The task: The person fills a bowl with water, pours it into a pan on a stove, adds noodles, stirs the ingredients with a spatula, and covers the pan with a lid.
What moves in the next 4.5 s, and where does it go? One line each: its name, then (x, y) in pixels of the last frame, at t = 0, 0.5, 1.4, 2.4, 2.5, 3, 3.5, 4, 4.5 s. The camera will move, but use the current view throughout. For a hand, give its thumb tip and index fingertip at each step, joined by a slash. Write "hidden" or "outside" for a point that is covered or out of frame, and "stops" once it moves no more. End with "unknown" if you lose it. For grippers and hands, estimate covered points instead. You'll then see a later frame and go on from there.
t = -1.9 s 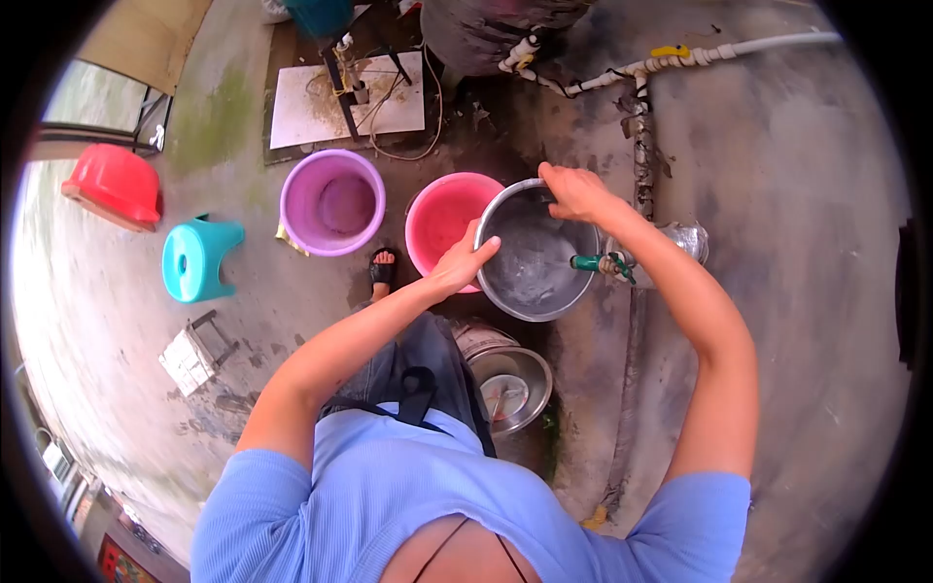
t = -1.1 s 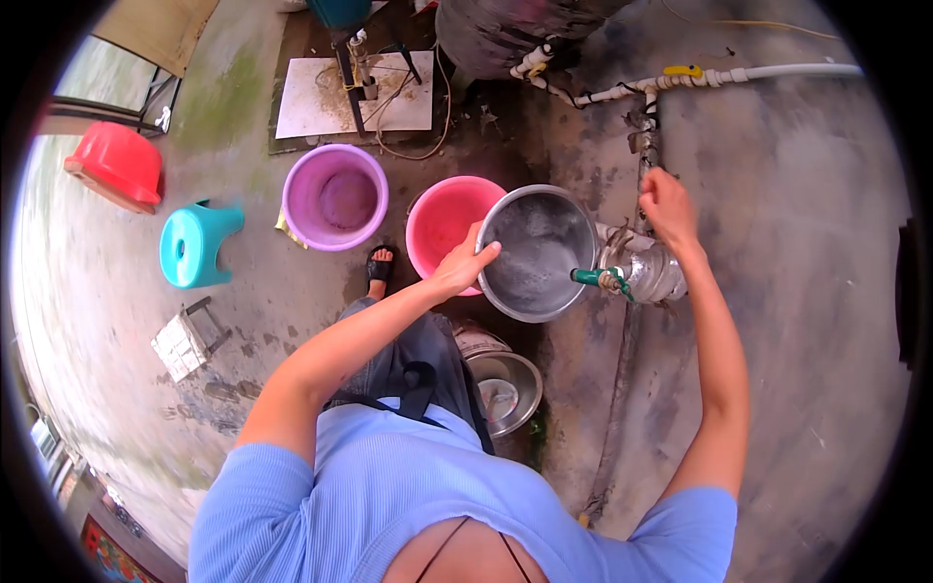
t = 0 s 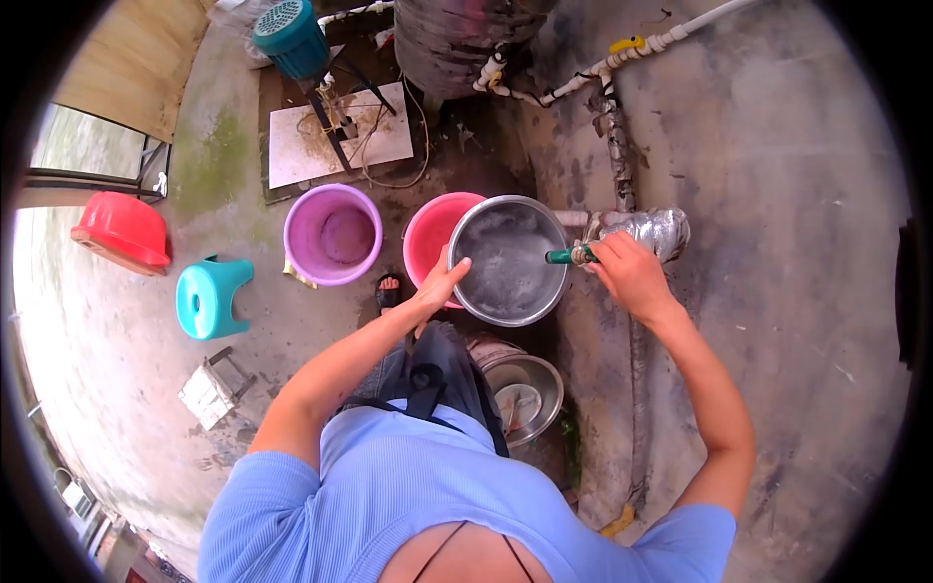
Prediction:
small steel bowl: (510, 261) (510, 261) (507, 260) (446, 314) (411, 331) (226, 518) (209, 574) (200, 554) (270, 504)
left hand: (468, 259)/(463, 248) (467, 258)/(464, 248) (468, 257)/(463, 245) (401, 335)/(399, 319) (367, 361)/(370, 344) (235, 541)/(235, 520) outside/(228, 582) (202, 572)/(202, 559) (239, 510)/(238, 479)
right hand: (596, 271)/(595, 249) (587, 261)/(599, 248) (589, 284)/(598, 256) (591, 303)/(595, 268) (581, 303)/(580, 272) (258, 440)/(259, 430) (192, 442)/(199, 436) (297, 528)/(302, 524) (417, 547)/(413, 547)

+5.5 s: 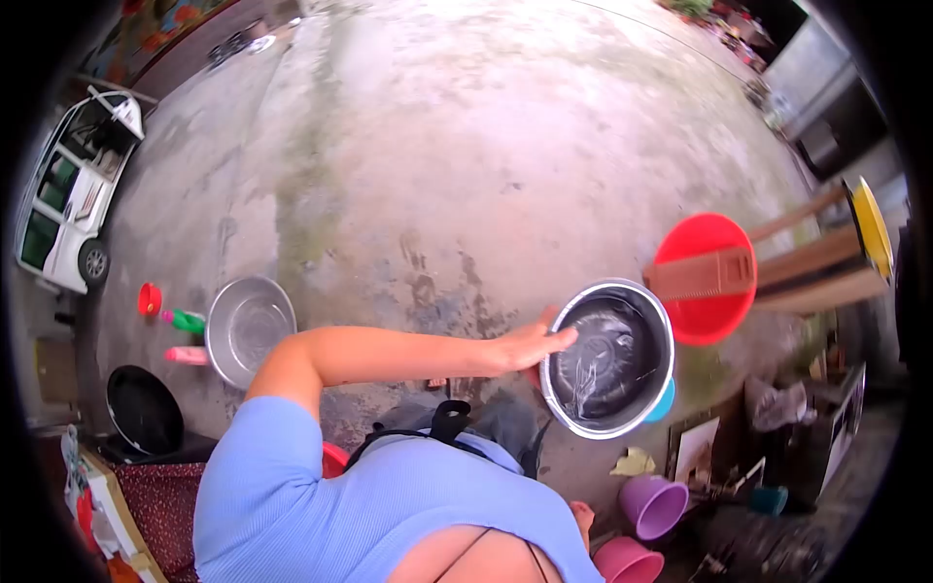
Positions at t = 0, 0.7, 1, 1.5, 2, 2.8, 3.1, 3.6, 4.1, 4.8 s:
small steel bowl: (606, 357) (369, 34) (376, 3) outside outside outside outside outside outside outside
left hand: (578, 331)/(563, 314) (346, 39)/(355, 53) (362, 4)/(361, 17) outside outside outside outside outside outside outside
right hand: (573, 505)/(573, 502) (500, 23)/(498, 25) (497, 36)/(496, 41) (510, 24)/(509, 26) outside outside outside outside outside outside

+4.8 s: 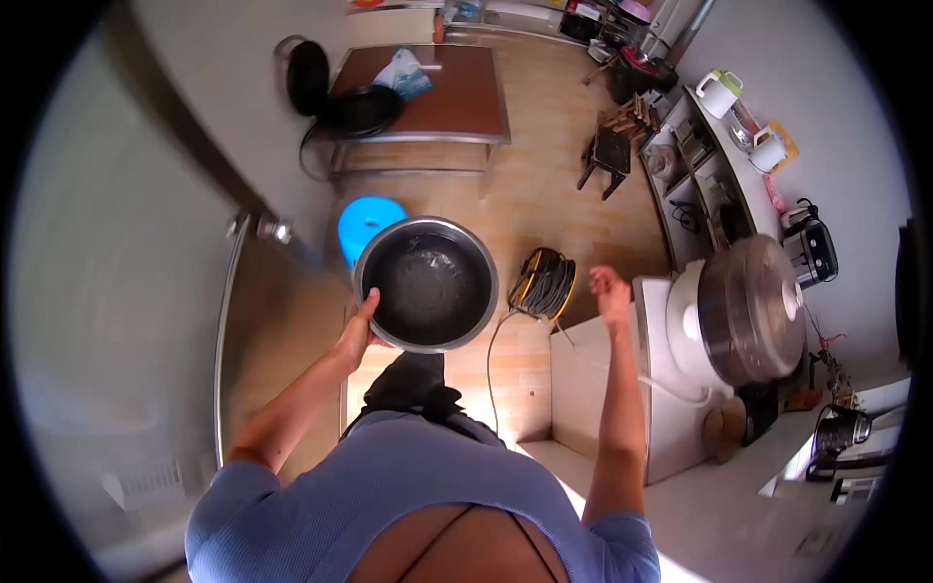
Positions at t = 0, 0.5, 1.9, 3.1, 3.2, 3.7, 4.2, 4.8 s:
small steel bowl: (426, 284) (515, 86) outside outside outside outside outside outside
left hand: (376, 290)/(393, 301) (484, 77)/(487, 96) outside outside outside outside outside outside
right hand: (599, 275)/(595, 277) (575, 311)/(571, 318) (550, 1)/(552, 3) outside outside outside outside outside

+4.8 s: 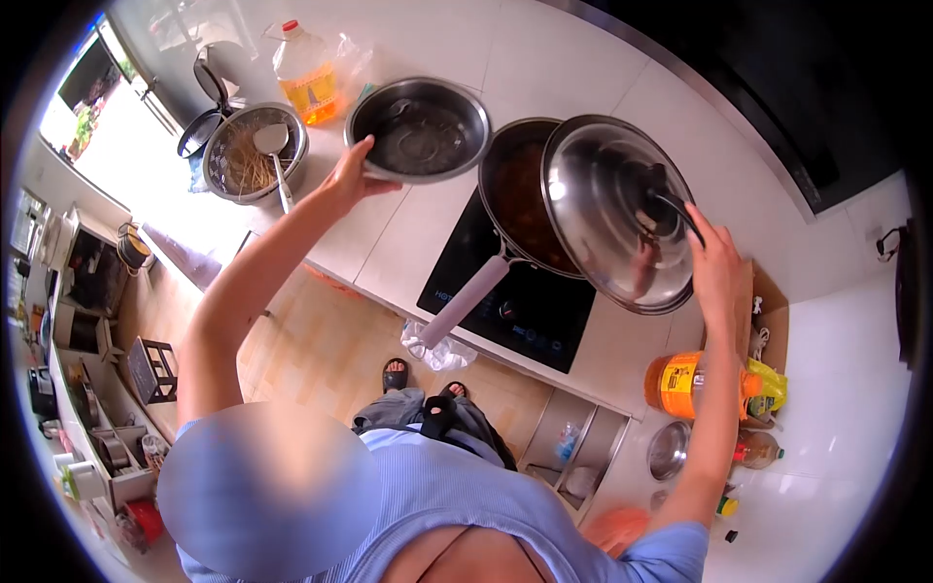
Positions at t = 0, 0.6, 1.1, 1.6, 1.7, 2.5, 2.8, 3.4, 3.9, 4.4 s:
small steel bowl: (418, 130) (371, 214) (382, 216) (394, 216) stops
steel pan lid with black handle: (621, 213) (558, 193) (549, 189) (549, 182) (549, 182) (549, 182) (549, 182) (549, 182) (549, 184) (559, 194)
steel spatula: (277, 163) (277, 163) (277, 163) (266, 167) (263, 165) (361, 200) (363, 205) (439, 56) (571, 77) (558, 97)
bunch of noodles: (248, 163) (248, 163) (248, 163) (248, 163) (248, 163) (268, 165) (268, 169) (255, 135) (251, 107) hidden
left hand: (375, 137)/(385, 146) (344, 233)/(344, 233) (350, 232)/(353, 240) (265, 243)/(274, 237) (215, 195)/(221, 186) (253, 167)/(276, 146) (262, 161)/(267, 156) (250, 139)/(256, 137) (244, 115)/(254, 109) (259, 71)/(254, 75)
right hand: (696, 236)/(696, 208) (616, 201)/(609, 173) (578, 184)/(577, 138) (279, 201)/(298, 196) (269, 195)/(277, 204) (352, 283)/(361, 285) (353, 288)/(360, 290) (429, 186)/(446, 188) (577, 179)/(594, 171) (597, 174)/(611, 157)

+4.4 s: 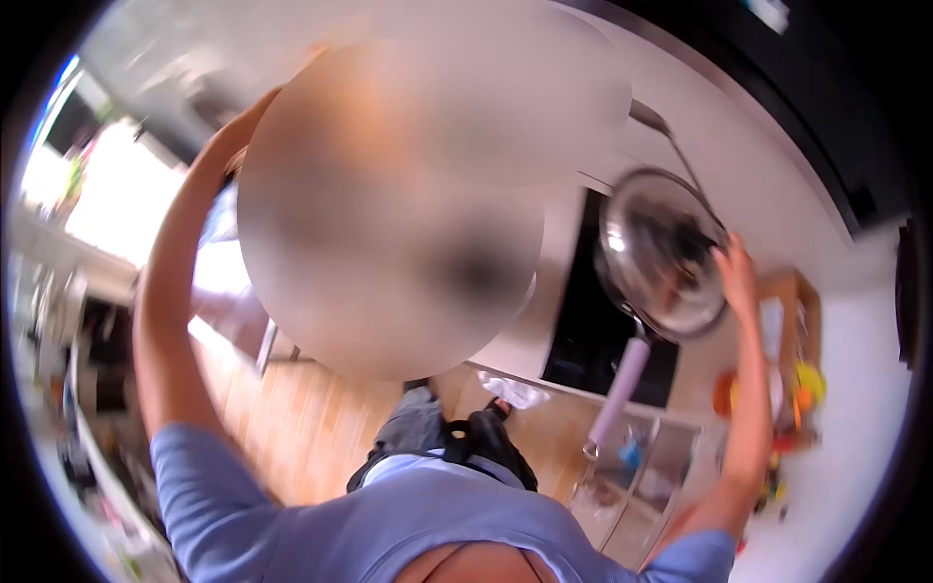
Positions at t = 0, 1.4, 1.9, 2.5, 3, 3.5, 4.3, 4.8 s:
steel pan lid with black handle: (665, 252) (778, 391) (772, 386) (746, 386) (748, 390) (745, 391) (740, 432) (741, 441)
steel spatula: (685, 168) (818, 347) (813, 327) (804, 297) (810, 315) (805, 319) hidden hidden
bunch of noodles: hidden (682, 244) (666, 257) stops
left hand: (310, 117)/(301, 121) (676, 264)/(684, 239) (384, 160)/(393, 137) (319, 220)/(322, 215) (327, 216)/(328, 222) (328, 241)/(324, 229) (432, 110)/(430, 114) (504, 174)/(515, 149)
right hand: (719, 251)/(729, 233) (808, 433)/(815, 423) (797, 436)/(808, 423) (780, 438)/(796, 415) (772, 444)/(784, 433) (768, 444)/(780, 432) (754, 484)/(756, 477) (751, 490)/(761, 481)

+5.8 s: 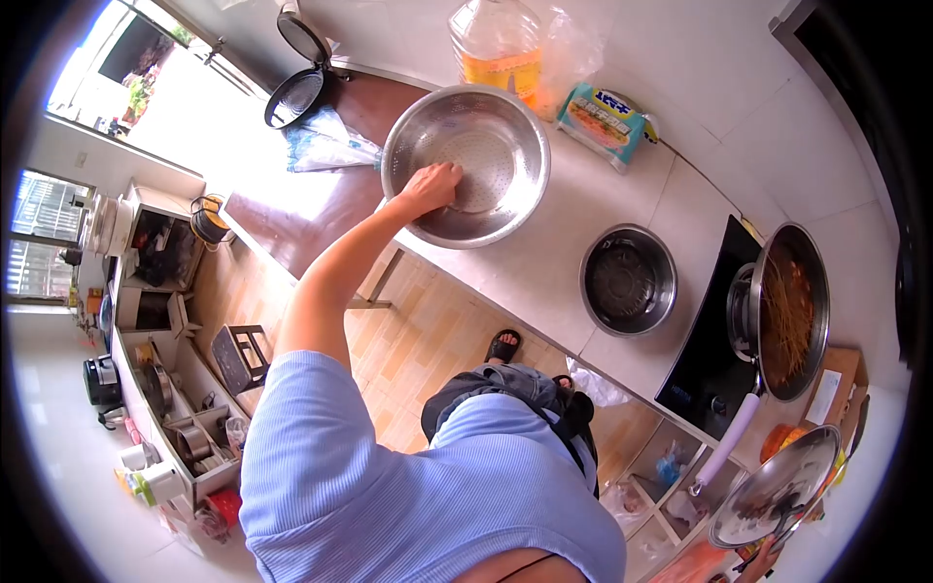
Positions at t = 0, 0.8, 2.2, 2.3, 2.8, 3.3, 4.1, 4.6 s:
steel pan lid with black handle: (776, 487) (776, 486) (761, 491) (760, 486) (769, 484) (766, 495) (819, 398) (704, 392)
steel spatula: (841, 463) (836, 467) (819, 476) (828, 460) (831, 461) (813, 492) (893, 350) (799, 313)
left hand: (450, 187)/(451, 179) (441, 191)/(447, 172) (473, 168)/(478, 165) (453, 193)/(456, 183) (494, 199)/(492, 196) (582, 137)/(580, 131) (793, 522)/(808, 496) (719, 414)/(722, 399)
right hand: (771, 536)/(782, 528) (770, 538)/(783, 531) (757, 539)/(765, 532) (761, 532)/(768, 525) (769, 532)/(776, 525) (760, 545)/(768, 536) (841, 468)/(848, 450) (751, 445)/(753, 420)

